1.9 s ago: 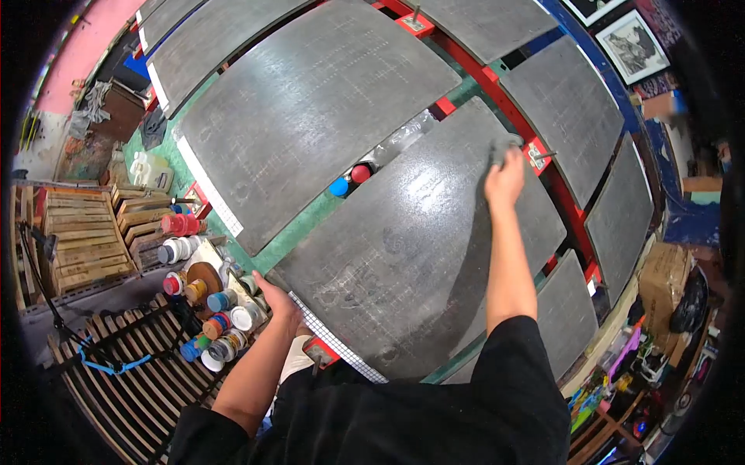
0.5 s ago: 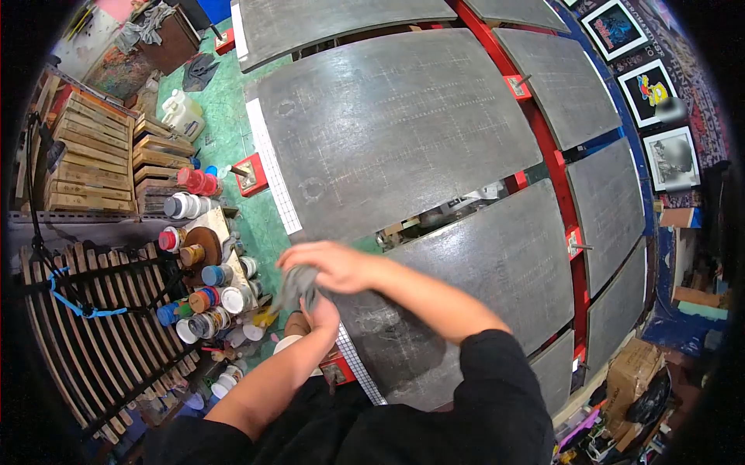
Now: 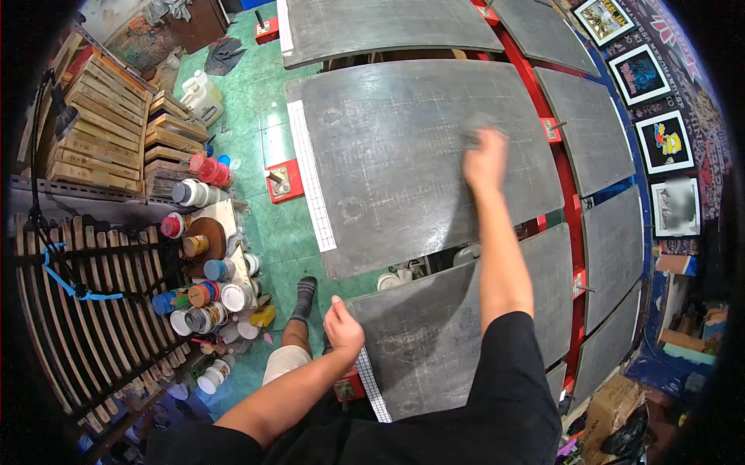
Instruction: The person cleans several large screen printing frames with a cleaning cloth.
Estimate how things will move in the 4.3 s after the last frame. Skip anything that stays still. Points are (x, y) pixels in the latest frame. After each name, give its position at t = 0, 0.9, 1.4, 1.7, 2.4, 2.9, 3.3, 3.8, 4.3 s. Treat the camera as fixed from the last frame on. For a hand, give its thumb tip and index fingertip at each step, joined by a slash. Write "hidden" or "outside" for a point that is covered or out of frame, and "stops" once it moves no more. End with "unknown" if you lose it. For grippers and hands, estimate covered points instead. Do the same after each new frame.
grey cleaning cloth: (478, 127) (282, 312) (555, 294) (337, 341) (361, 330) (566, 336) (381, 350) (537, 271) (531, 238)
left hand: (333, 298)/(343, 305) (345, 304)/(345, 303) (331, 294)/(346, 302) (301, 302)/(333, 296) (227, 379)/(226, 376) (230, 398)/(230, 398) (293, 345)/(304, 344) (328, 309)/(338, 306) (327, 313)/(342, 316)
right hand: (475, 149)/(476, 134) (300, 312)/(274, 291) (549, 294)/(557, 293) (351, 357)/(352, 349) (370, 352)/(362, 343) (560, 335)/(569, 336) (398, 354)/(379, 344) (533, 282)/(534, 266) (558, 238)/(550, 224)

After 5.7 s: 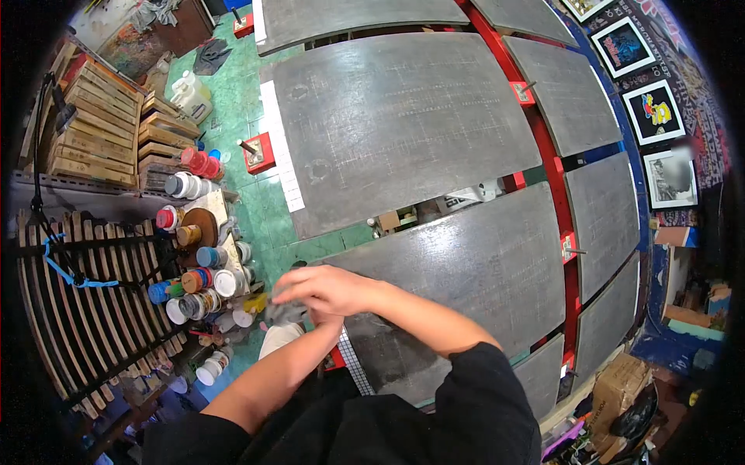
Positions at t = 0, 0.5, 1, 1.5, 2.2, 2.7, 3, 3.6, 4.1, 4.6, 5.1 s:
grey cleaning cloth: (284, 312) (458, 146) (421, 138) (320, 279) (479, 296) (537, 298) (543, 291) (553, 278) (561, 268) (562, 282) (547, 195)
left hand: (316, 272)/(324, 280) (309, 272)/(327, 285) (308, 273)/(327, 288) (314, 273)/(322, 279) (310, 269)/(314, 280) (311, 272)/(308, 282) (308, 269)/(306, 279) (308, 270)/(303, 282) (311, 270)/(305, 280) stops
right hand: (309, 305)/(281, 302) (459, 155)/(454, 142) (423, 152)/(420, 136) (336, 286)/(334, 258) (422, 357)/(424, 348) (542, 303)/(548, 294) (475, 332)/(484, 323) (524, 278)/(526, 270) (553, 271)/(560, 265) (552, 282)/(561, 273) (545, 199)/(549, 190)

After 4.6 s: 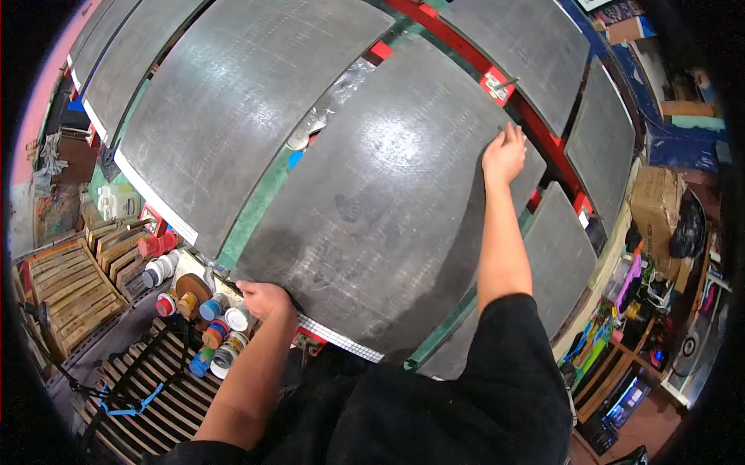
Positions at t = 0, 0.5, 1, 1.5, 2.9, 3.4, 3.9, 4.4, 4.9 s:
grey cleaning cloth: (510, 127) (419, 46) (392, 47) hidden hidden hidden hidden hidden hidden
right hand: (498, 132)/(503, 117) (420, 52)/(419, 40) (396, 58)/(392, 45) (400, 84)/(388, 69) (410, 222)/(407, 203) (494, 169)/(497, 150) (493, 166)/(498, 148) (464, 153)/(463, 134) (407, 217)/(396, 201)

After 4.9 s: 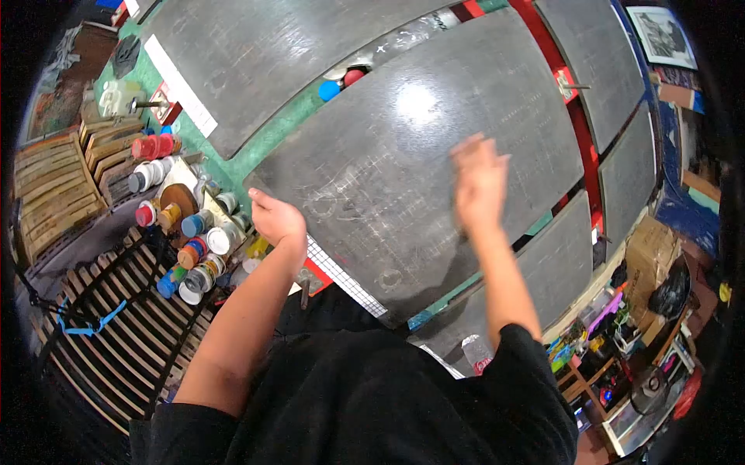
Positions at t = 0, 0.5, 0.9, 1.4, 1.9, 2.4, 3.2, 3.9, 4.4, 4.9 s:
grey cleaning cloth: hidden hidden hidden (482, 48) hidden hidden (362, 218) (437, 190) (463, 155) (501, 150)
left hand: (248, 189)/(264, 195) (249, 188)/(264, 194) (250, 188)/(264, 192) (250, 189)/(264, 195) (238, 188)/(271, 169) (245, 169)/(278, 156) (238, 175)/(260, 175) (237, 177)/(257, 177) stops
right hand: (463, 170)/(456, 150) (385, 237)/(372, 217) (487, 56)/(489, 46) (482, 53)/(489, 39) (359, 280)/(339, 261) (374, 278)/(356, 261) (366, 243)/(353, 219) (441, 208)/(437, 184) (464, 168)/(466, 144) (498, 165)/(502, 144)

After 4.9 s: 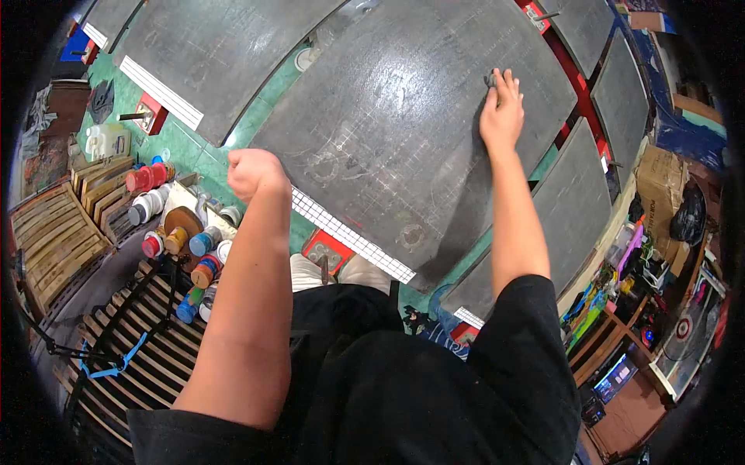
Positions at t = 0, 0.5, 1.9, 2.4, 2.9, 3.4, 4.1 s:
grey cleaning cloth: (490, 80) (506, 81) hidden hidden hidden hidden hidden
right hand: (492, 96)/(490, 75) (504, 91)/(504, 74) (426, 256)/(430, 228) (466, 222)/(474, 198) (365, 249)/(348, 217) (314, 188)/(295, 158) (332, 211)/(307, 185)

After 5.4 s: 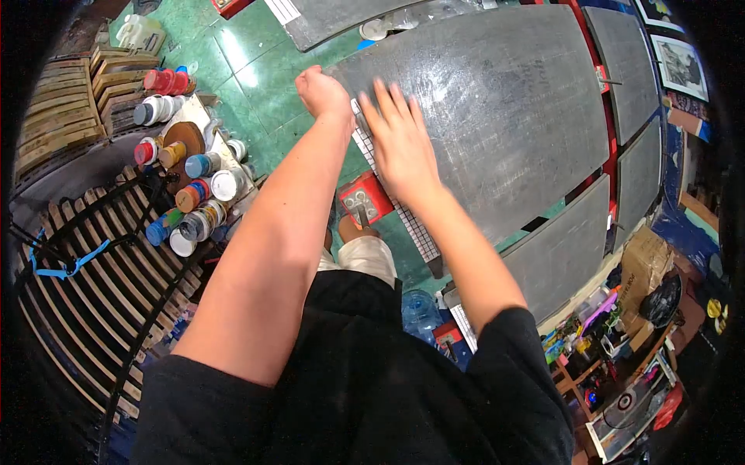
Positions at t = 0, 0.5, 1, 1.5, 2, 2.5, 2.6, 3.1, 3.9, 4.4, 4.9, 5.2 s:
right hand: (382, 136)/(368, 96) (354, 81)/(342, 45) (374, 117)/(360, 80) (397, 166)/(386, 128) (430, 238)/(423, 208) (404, 92)/(396, 61) (446, 145)/(427, 120) (474, 140)/(468, 115) (545, 130)/(544, 109) (439, 107)/(425, 84) (461, 59)/(460, 41) (540, 135)/(536, 118)

